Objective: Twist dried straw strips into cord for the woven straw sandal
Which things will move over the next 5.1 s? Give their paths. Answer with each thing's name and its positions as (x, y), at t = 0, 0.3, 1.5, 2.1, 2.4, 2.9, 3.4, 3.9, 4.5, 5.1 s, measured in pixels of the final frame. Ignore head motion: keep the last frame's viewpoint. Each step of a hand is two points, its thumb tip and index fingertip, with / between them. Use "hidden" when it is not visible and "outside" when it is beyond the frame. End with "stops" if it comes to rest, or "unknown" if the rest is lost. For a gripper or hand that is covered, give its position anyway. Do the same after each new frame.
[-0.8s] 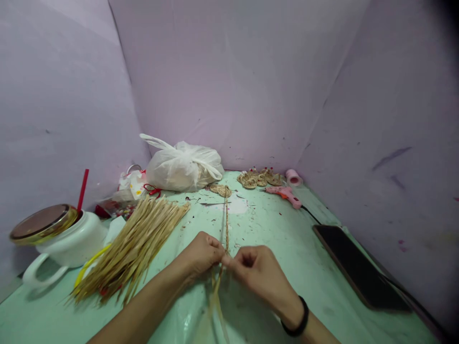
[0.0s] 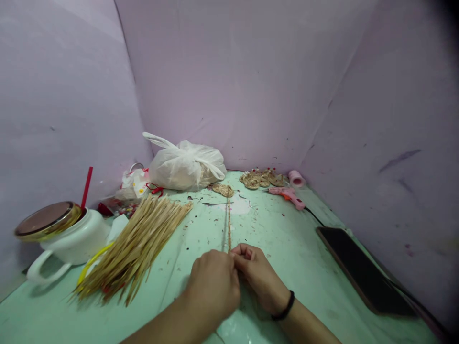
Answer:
left hand: (230, 272)/(230, 280) (231, 257)/(227, 271) (231, 264)/(229, 266) (228, 266)/(229, 267) (228, 266)/(229, 267) (230, 266)/(230, 266) (229, 269)/(229, 272) (234, 292)/(235, 299) (232, 262)/(231, 265) (226, 270)/(223, 273)
right hand: (229, 259)/(234, 260) (228, 254)/(235, 259) (237, 249)/(243, 257) (233, 255)/(236, 261) (240, 263)/(239, 265) (229, 268)/(239, 278) (229, 264)/(236, 271) (230, 266)/(233, 268) (229, 267)/(232, 269) (232, 270)/(234, 272)

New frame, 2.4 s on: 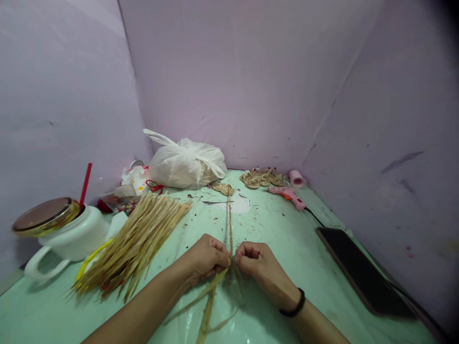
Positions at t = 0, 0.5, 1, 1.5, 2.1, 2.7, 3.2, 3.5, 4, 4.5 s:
left hand: (228, 264)/(229, 265) (230, 265)/(230, 265) (229, 267)/(228, 271) (234, 291)/(234, 297) (232, 261)/(231, 264) (226, 268)/(223, 272) (228, 268)/(225, 270) (232, 264)/(229, 268) (224, 271)/(224, 276) (236, 293)/(230, 300)
right hand: (239, 261)/(238, 263) (229, 267)/(238, 277) (229, 263)/(236, 270) (230, 264)/(233, 267) (228, 265)/(232, 267) (231, 268)/(233, 271) (234, 277)/(233, 288) (234, 252)/(239, 264) (235, 268)/(237, 271) (227, 267)/(233, 269)

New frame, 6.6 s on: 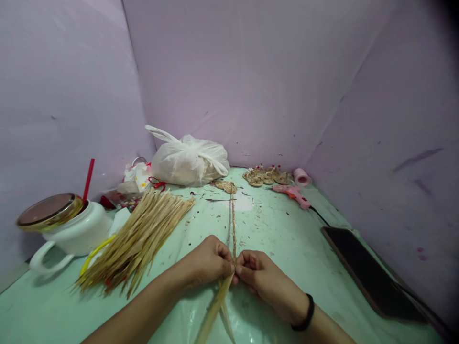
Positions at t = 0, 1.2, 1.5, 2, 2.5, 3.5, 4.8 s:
dried straw strip: hidden (139, 238) (172, 260) (186, 281) (202, 305) (217, 310) (209, 305)
left hand: (231, 272)/(232, 278) (178, 213)/(180, 216) (203, 244)/(202, 248) unknown

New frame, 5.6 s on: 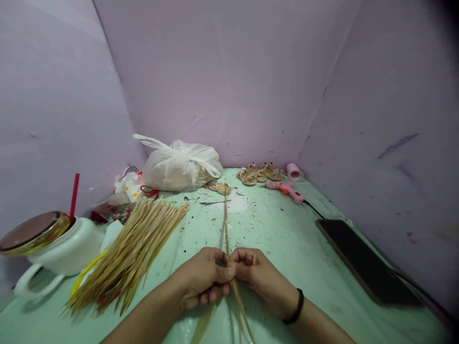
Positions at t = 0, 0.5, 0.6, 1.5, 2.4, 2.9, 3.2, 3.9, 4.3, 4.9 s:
left hand: (242, 271)/(231, 269) (243, 275)/(224, 273) (243, 273)/(225, 276) (235, 279)/(230, 283) (229, 277)/(220, 282) (231, 279)/(230, 279) (234, 277)/(233, 282) (223, 280)/(222, 288) (231, 304)/(233, 303) (231, 278)/(230, 289)
right hand: (223, 270)/(231, 269) (229, 273)/(235, 274) (229, 272)/(236, 273) (227, 272)/(236, 272) (240, 272)/(239, 281) (232, 289)/(234, 299) (239, 256)/(241, 260) (230, 272)/(237, 281) (227, 275)/(235, 279) (225, 276)/(233, 279)

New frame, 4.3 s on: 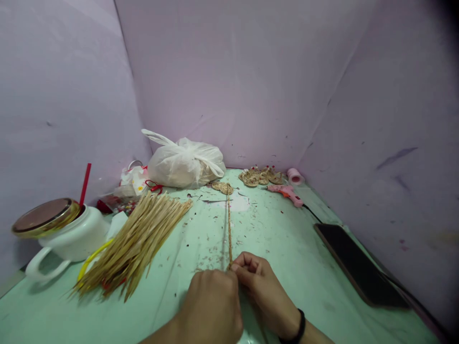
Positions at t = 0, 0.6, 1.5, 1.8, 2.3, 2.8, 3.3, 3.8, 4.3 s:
dried straw strip: hidden hidden hidden hidden hidden (140, 240) (191, 278) (194, 300) (191, 303)
left hand: (232, 295)/(233, 295) (233, 271)/(232, 281) (232, 275)/(227, 280) (234, 273)/(231, 278) (225, 275)/(220, 285) (173, 218)/(175, 220) (214, 251)/(208, 253) (217, 264)/(212, 272) (212, 263)/(212, 267)
right hand: (229, 268)/(236, 273) (228, 268)/(235, 272) (235, 295)/(234, 308) (239, 261)/(242, 271) (231, 274)/(239, 278) (227, 273)/(235, 279) stops

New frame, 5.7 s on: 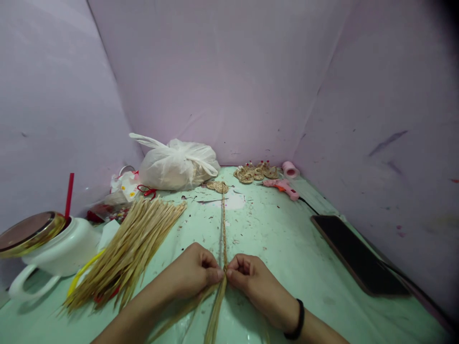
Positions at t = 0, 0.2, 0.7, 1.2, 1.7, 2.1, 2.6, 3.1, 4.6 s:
dried straw strip: (185, 310) (187, 307) (215, 323) (214, 323) hidden hidden hidden hidden hidden
left hand: (222, 275)/(215, 285) (221, 278)/(220, 281) (230, 280)/(227, 282) (242, 278)/(227, 283) (231, 276)/(227, 282) (236, 274)/(228, 282) (227, 282)/(227, 283) (227, 283)/(225, 281) (232, 286)/(228, 288)
right hand: (227, 274)/(231, 277) (228, 275)/(230, 276) (228, 277)/(233, 275) (225, 276)/(233, 276) (229, 282)/(233, 277) (232, 281)/(235, 276) (239, 288)/(240, 292) (232, 275)/(240, 287) (253, 338)/outside

